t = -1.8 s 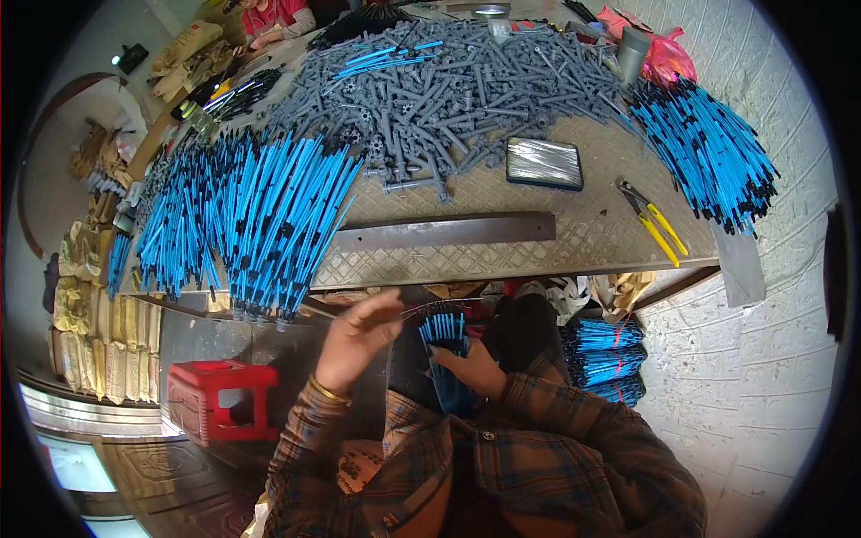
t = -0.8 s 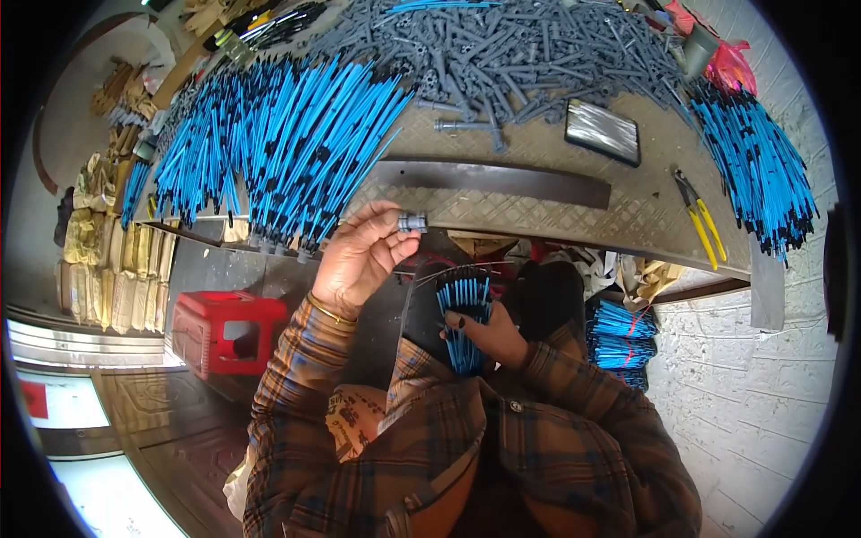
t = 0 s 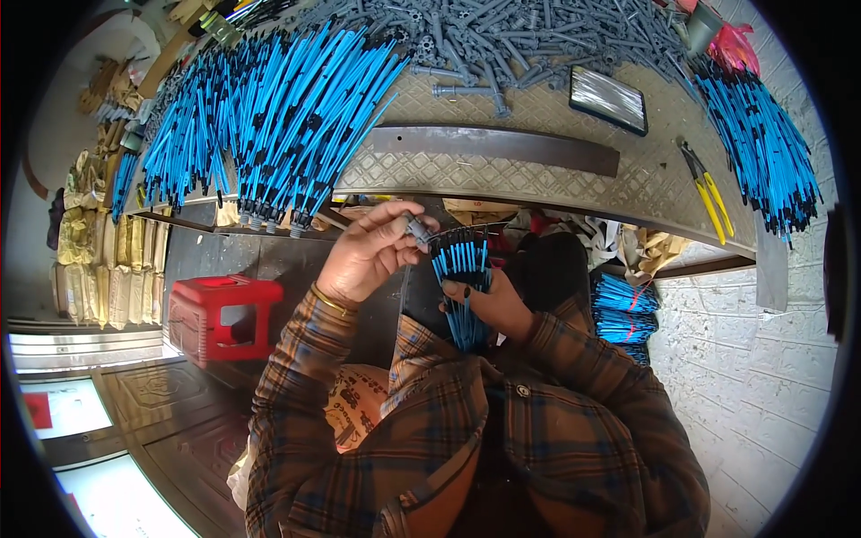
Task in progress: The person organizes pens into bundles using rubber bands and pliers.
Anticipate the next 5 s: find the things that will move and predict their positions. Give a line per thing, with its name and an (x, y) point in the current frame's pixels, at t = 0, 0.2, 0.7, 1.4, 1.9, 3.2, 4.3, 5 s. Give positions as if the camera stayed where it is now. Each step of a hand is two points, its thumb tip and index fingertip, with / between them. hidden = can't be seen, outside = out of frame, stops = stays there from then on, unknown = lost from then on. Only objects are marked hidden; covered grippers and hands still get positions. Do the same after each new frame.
gray plastic tubular runner: (417, 230) (413, 225) (415, 224) (414, 218) (419, 220) (430, 229) (435, 231) (433, 236)
left hand: (400, 224)/(420, 208) (393, 215)/(412, 200) (400, 213)/(424, 204) (428, 248)/(424, 206) (428, 242)/(429, 205) (434, 253)/(437, 213) (433, 261)/(431, 232) (437, 255)/(445, 224)
right hand: (447, 289)/(443, 285) (443, 289)/(442, 286) (443, 286)/(441, 284) (447, 282)/(440, 281) (446, 286)/(442, 284) (453, 278)/(440, 285) (456, 279)/(451, 298) (469, 278)/(452, 267)

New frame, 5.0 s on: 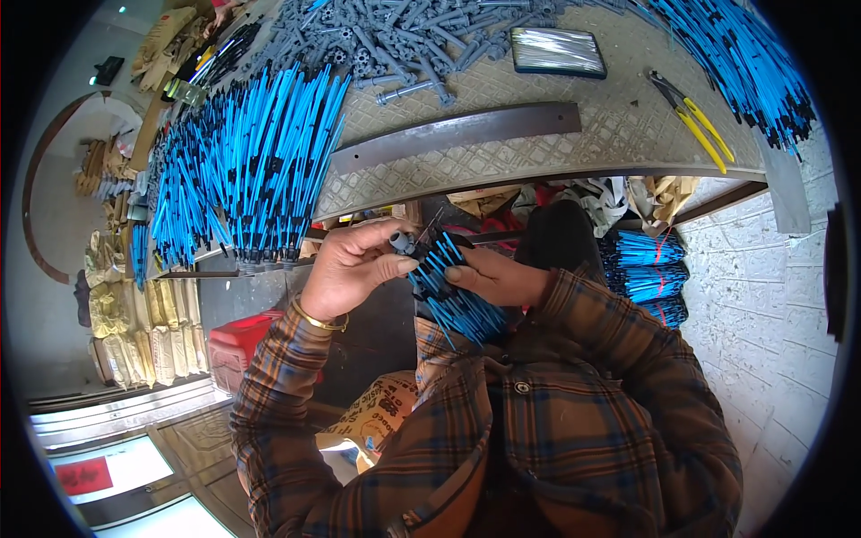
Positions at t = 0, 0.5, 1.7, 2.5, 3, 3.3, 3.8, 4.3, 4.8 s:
bundle of blue ribs with black tips: (451, 286) (454, 288) (456, 289) (450, 290) (455, 292) (449, 300) (424, 307) (434, 305) (430, 315)
gray plastic tubular runner: (402, 242) (401, 242) (403, 237) (393, 238) (402, 244) (403, 259) (371, 275) (410, 259) (417, 275)
yellow-handled pliers: (687, 116) (687, 116) (687, 116) (687, 116) (687, 116) (687, 116) (687, 116) (641, 149) (469, 225)
left hand: (410, 260)/(412, 227) (417, 261)/(422, 228) (423, 258)/(426, 222) (414, 239)/(420, 232) (431, 245)/(428, 239) (442, 255)/(430, 251) (406, 271)/(391, 268) (451, 275)/(431, 262) (445, 290)/(435, 272)
right hand: (449, 273)/(438, 265) (447, 280)/(445, 272) (449, 275)/(461, 285) (445, 277)/(450, 261) (455, 279)/(457, 267) (461, 289)/(459, 275) (623, 146)/(630, 117) (647, 170)/(646, 153) (523, 198)/(502, 181)

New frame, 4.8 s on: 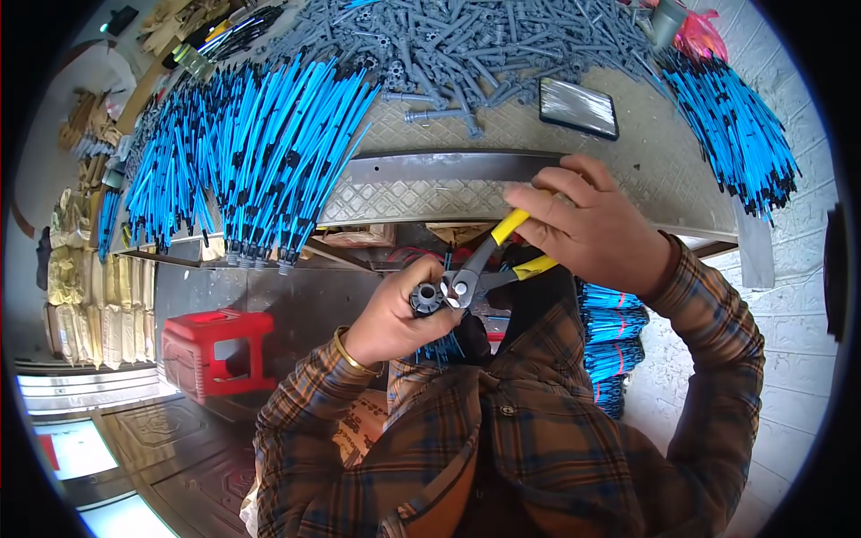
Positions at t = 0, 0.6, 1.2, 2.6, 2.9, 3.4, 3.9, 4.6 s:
gray plastic tubular runner: (426, 296) (432, 283) (431, 297) (445, 292) (442, 286) (437, 278) (446, 288) (454, 300)
yellow-handled pliers: (500, 256) (527, 278) (515, 318) (518, 332) (526, 307) (521, 307) (525, 330) (523, 344)
left hand: (453, 314)/(446, 295) (456, 297)/(446, 278) (468, 329)/(447, 294) (472, 325)/(471, 296) (476, 317)/(471, 285) (472, 307)/(469, 275) (478, 324)/(479, 291) (480, 330)/(484, 300)
right hand: (545, 238)/(531, 220) (567, 305)/(548, 286) (552, 335)/(536, 350) (539, 355)/(506, 356) (543, 342)/(521, 314) (536, 350)/(511, 306) (545, 362)/(509, 347) (529, 356)/(502, 344)

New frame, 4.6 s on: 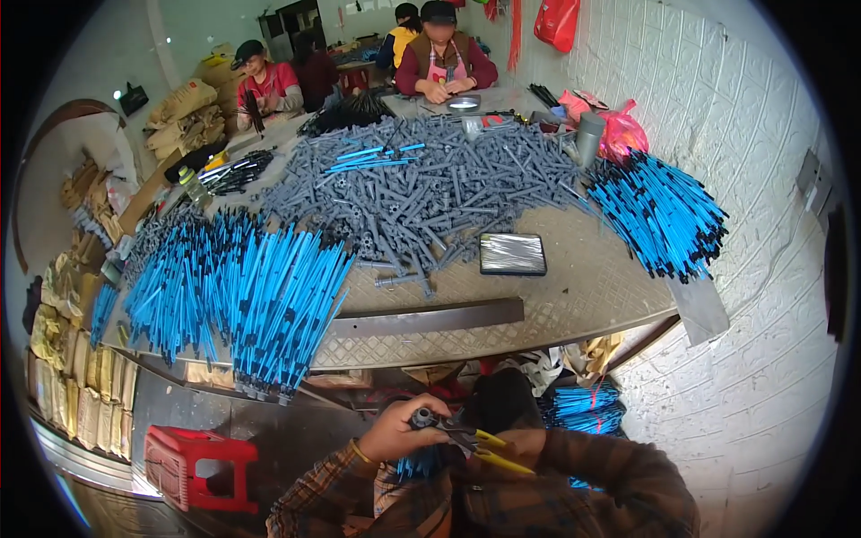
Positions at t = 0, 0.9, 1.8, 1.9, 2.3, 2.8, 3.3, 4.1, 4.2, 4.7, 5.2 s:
bundle of blue ribs with black tips: (417, 455) (418, 447) (409, 423) (406, 422) (398, 433) (402, 437) (404, 438) (402, 448) (409, 457) (415, 452) (413, 450)
gray plastic tubular runner: (421, 418) (413, 417) (380, 382) (374, 381) (360, 393) (371, 399) (377, 403) (377, 414) (398, 420) (417, 412) (408, 408)
yellow-handled pliers: (482, 445) (482, 428) (446, 384) (438, 382) (442, 402) (446, 415) (452, 416) (444, 434) (466, 449) (482, 444) (477, 439)
left hand: (445, 439)/(445, 416) (441, 443)/(441, 415) (412, 393)/(406, 369) (403, 391)/(404, 367) (367, 408)/(396, 376) (407, 423)/(405, 391) (411, 429)/(405, 408) (408, 430)/(407, 410) (419, 442)/(421, 417) (437, 433)/(436, 411) (430, 436)/(429, 415)
right hand: (493, 456)/(470, 453) (498, 437)/(497, 443) (462, 407)/(474, 387) (459, 401)/(470, 381) (460, 428)/(462, 427) (464, 438)/(456, 433) (466, 439)/(457, 432) (455, 450)/(451, 451) (478, 452)/(468, 468) (492, 450)/(475, 442) (495, 448)/(474, 439)

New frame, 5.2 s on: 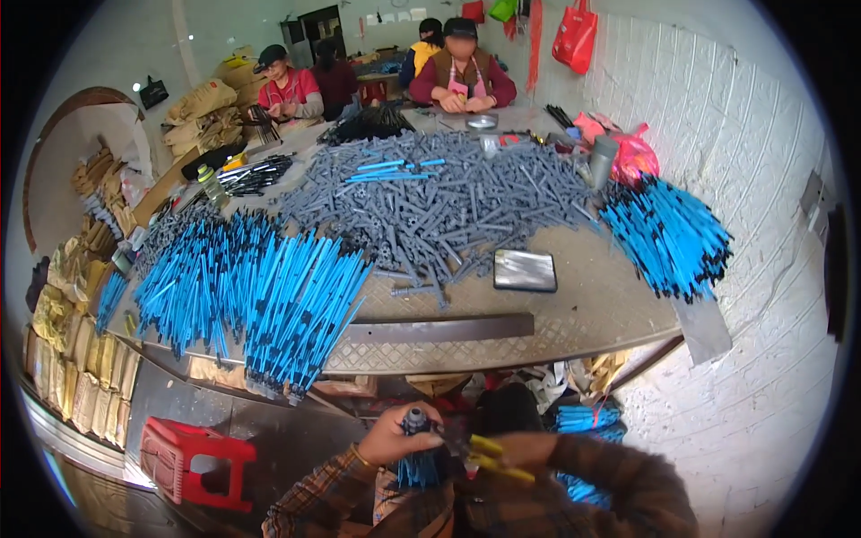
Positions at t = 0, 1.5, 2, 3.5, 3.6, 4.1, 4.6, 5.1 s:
bundle of blue ribs with black tips: (417, 461) (413, 458) (417, 457) (409, 450) (410, 449) (419, 458) (423, 458) (366, 429)
gray plastic tubular runner: (414, 420) (404, 423) (403, 426) (370, 411) (371, 410) (393, 417) (402, 420) (230, 388)
yellow-handled pliers: (480, 453) (473, 444) (472, 451) (448, 429) (448, 428) (578, 343) (608, 320) (608, 320)
left hand: (435, 448)/(435, 428) (428, 447)/(424, 422) (432, 460)/(439, 429) (390, 445)/(410, 411) (396, 443)/(412, 410) (422, 443)/(433, 420) (427, 437)/(425, 426) (247, 386)/(262, 387)
right hand: (497, 462)/(477, 453) (487, 471)/(466, 436) (486, 463)/(482, 467) (465, 452)/(464, 440) (466, 452)/(466, 440) (579, 371)/(582, 353) (463, 440)/(456, 437) (450, 428)/(437, 385)

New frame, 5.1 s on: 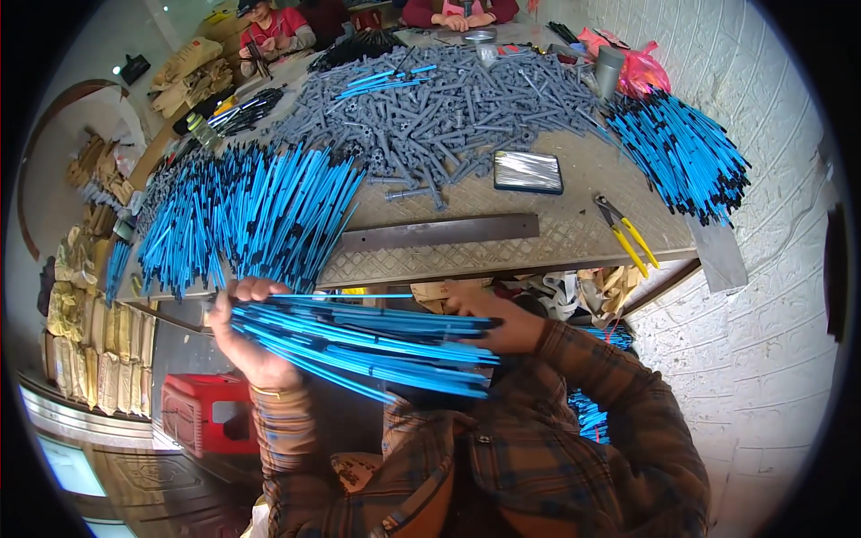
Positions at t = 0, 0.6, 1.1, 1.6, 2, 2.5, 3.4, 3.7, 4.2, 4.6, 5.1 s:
bundle of blue ribs with black tips: (361, 342) (420, 368) (420, 413) (414, 408) (418, 409) (433, 392) (438, 396) (425, 407) (423, 410) (427, 409) (438, 411)
small gray notched cap: hidden hidden hidden hidden hidden hidden (424, 344) (426, 383) (422, 392) (425, 390) (429, 397)
left hand: (232, 303)/(249, 303) (359, 347)/(374, 345) (395, 398)/(411, 405) (394, 386)/(412, 390) (402, 393)/(418, 395) (419, 350)/(428, 347) (418, 355)/(428, 342) (419, 386)/(427, 374) (411, 398)/(421, 384) (410, 414)/(423, 380) (429, 411)/(427, 383)
right hand: (454, 340)/(439, 292) (448, 386)/(423, 361) (455, 422)/(420, 386) (439, 409)/(410, 380) (438, 422)/(423, 412) (443, 398)/(425, 390) (452, 403)/(430, 392) (436, 409)/(424, 399) (434, 413)/(425, 402) (436, 411)/(426, 397) (442, 404)/(434, 399)

